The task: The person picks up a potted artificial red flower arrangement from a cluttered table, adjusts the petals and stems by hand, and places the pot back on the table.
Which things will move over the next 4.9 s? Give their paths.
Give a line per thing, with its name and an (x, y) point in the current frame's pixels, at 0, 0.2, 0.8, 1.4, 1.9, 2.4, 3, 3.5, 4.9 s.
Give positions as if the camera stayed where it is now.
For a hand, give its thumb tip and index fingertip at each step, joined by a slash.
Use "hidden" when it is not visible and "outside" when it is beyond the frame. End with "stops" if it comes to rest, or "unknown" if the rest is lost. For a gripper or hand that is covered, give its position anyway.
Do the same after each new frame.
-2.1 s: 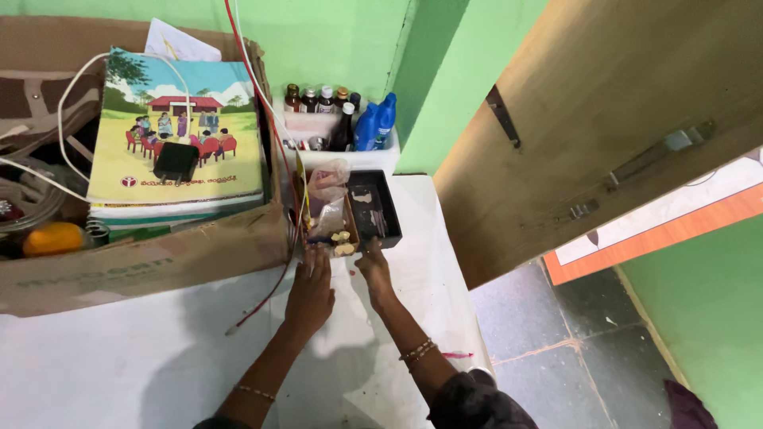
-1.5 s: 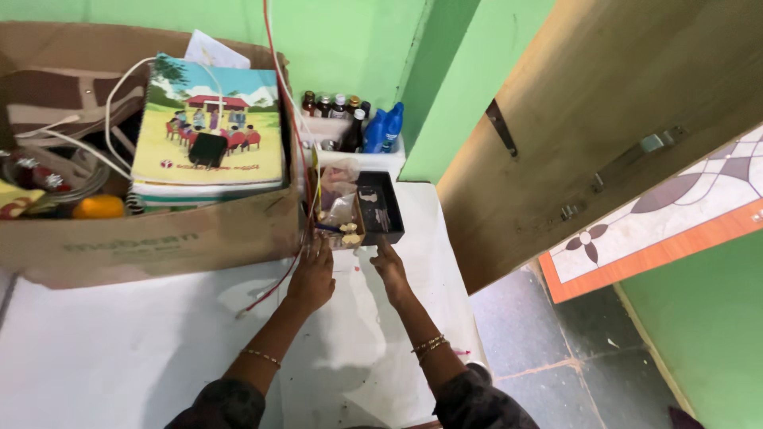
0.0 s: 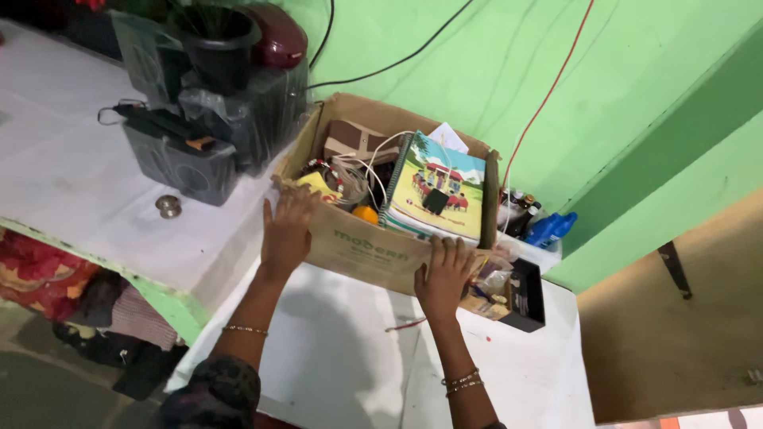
left hand: (301, 231)/(315, 192) (300, 231)/(313, 193) (225, 246)/(218, 207) (156, 264)/(136, 236) (181, 267)/(163, 241) (251, 291)/(257, 265) (278, 353)/(245, 372) (316, 402)/(283, 414) (308, 180)/(320, 169)
right hand: (423, 266)/(437, 236) (401, 264)/(416, 233) (286, 236)/(300, 196) (179, 277)/(189, 247) (217, 303)/(210, 282) (317, 320)/(324, 313) (354, 384)/(343, 414) outside (353, 196)/(358, 198)

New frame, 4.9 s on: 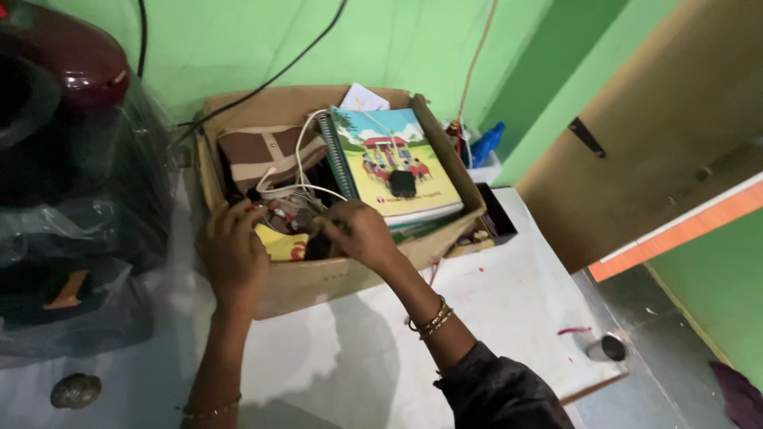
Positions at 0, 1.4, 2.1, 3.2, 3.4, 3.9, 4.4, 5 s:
potted artificial red flowers: (18, 107) (18, 107) (18, 107) (18, 107) outside outside outside (99, 61)
red and white beaded necklace: (284, 217) (386, 156) (410, 179) stops
left hand: (251, 232)/(260, 211) (247, 255)/(206, 208) (248, 246)/(231, 210) outside outside outside outside (7, 413)/outside
right hand: (321, 224)/(325, 221) (401, 146)/(405, 135) (342, 204)/(369, 172) (45, 108)/(62, 82) (43, 69)/(73, 71) (56, 76)/(69, 89) (116, 90)/(101, 82) (208, 131)/(192, 128)

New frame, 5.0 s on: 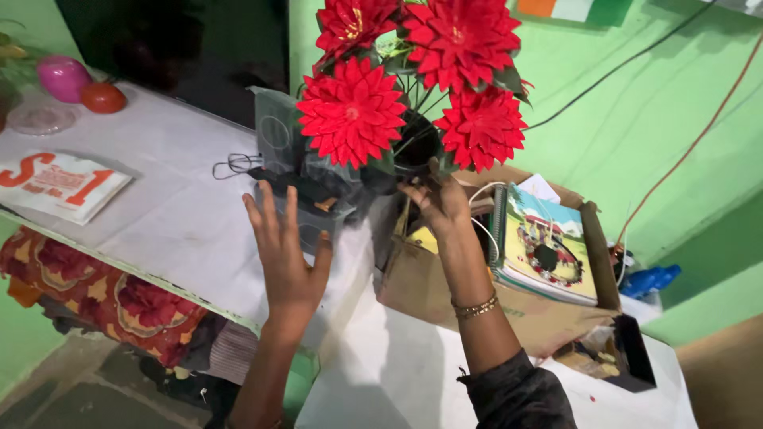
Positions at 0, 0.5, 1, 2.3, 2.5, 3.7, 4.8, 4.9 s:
potted artificial red flowers: (405, 113) (423, 188) (414, 287) (450, 383) (455, 383) (478, 403) (460, 382) (460, 383)
left hand: (325, 236)/(291, 189) (355, 275)/(330, 238) (294, 275)/(331, 263) (391, 376)/(390, 370) (394, 375)/(394, 369) (461, 384)/(475, 351) (478, 384)/(479, 328) (479, 388)/(483, 332)
right hand: (435, 165)/(427, 161) (458, 237)/(443, 235) (463, 322)/(440, 316) outside (463, 426)/(510, 413) outside/(457, 405) outside/(461, 420) (480, 421)/(467, 416)

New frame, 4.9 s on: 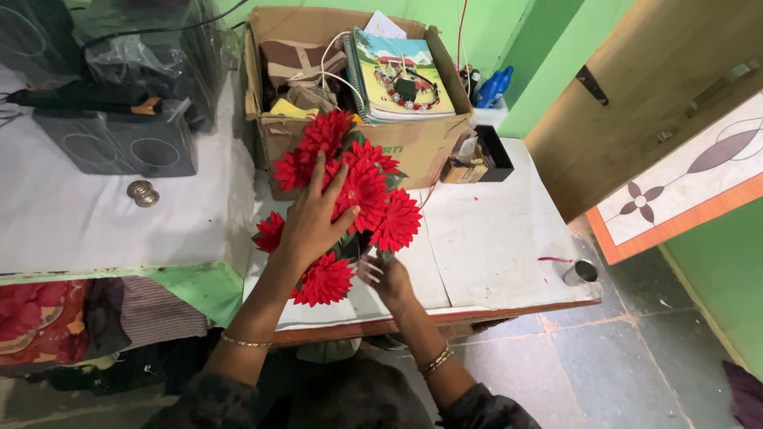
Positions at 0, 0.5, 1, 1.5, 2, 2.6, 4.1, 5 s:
potted artificial red flowers: (346, 217) (346, 215) (343, 213) (349, 208) (363, 217) (365, 216) (363, 223) (360, 223)
left hand: (358, 209)/(344, 160) (325, 198)/(296, 151) (300, 235)/(286, 215) (326, 235)/(324, 232) (346, 231)/(352, 228) (319, 206)/(281, 183) (320, 254)/(329, 224) (325, 234)/(316, 199)
right hand: (386, 250)/(375, 253) (430, 237)/(438, 225) (325, 274)/(351, 238) (385, 244)/(403, 251) (426, 225)/(425, 223) (430, 229)/(429, 217) (439, 205)/(447, 196) (327, 281)/(347, 244)

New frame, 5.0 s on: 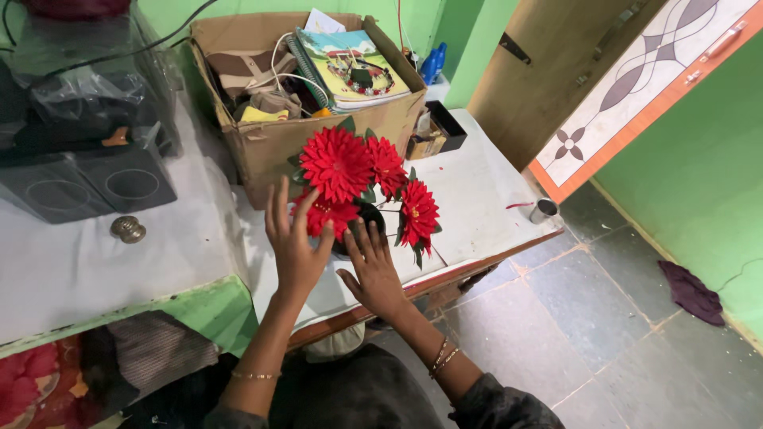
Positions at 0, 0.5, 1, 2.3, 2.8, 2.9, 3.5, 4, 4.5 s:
left hand: (329, 224)/(315, 191) (353, 198)/(342, 150) (327, 174)/(301, 138) (327, 221)/(288, 201) (316, 231)/(319, 231) (317, 232)/(320, 232) (319, 244)/(322, 243) (320, 243)/(305, 225) (333, 253)/(326, 246)
right hand: (338, 270)/(349, 230) (338, 267)/(351, 225) (364, 194)/(385, 149) (373, 198)/(363, 170) (378, 179)/(379, 158) (385, 195)/(372, 158) (353, 248)/(365, 236) (340, 241)/(342, 238) (339, 251)/(344, 250)

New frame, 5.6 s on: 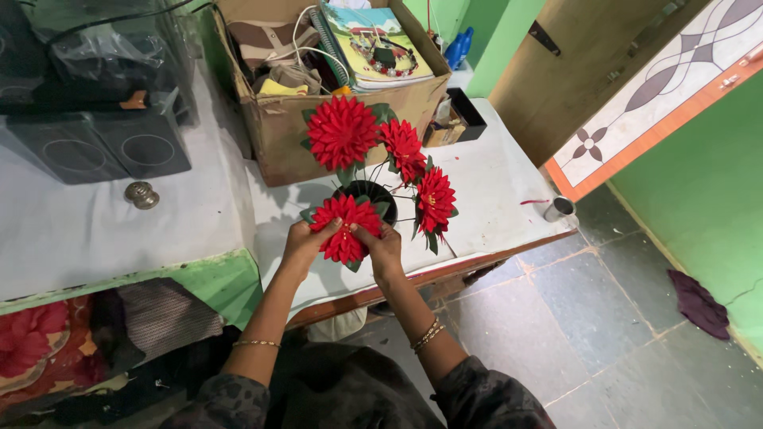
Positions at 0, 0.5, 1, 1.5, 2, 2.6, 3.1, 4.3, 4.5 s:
left hand: (338, 220)/(338, 218) (316, 216)/(327, 216) (289, 203)/(326, 220) (276, 205)/(320, 226) (353, 230)/(344, 236) (331, 214)/(336, 227) (275, 213)/(327, 218) (423, 240)/(416, 199) (432, 213)/(411, 181)
right hand: (354, 226)/(357, 220) (366, 223)/(363, 217) (395, 209)/(365, 217) (407, 208)/(364, 218) (362, 225)/(361, 222) (379, 218)/(364, 218) (409, 214)/(369, 218) (471, 204)/(468, 200) (452, 196)/(454, 182)

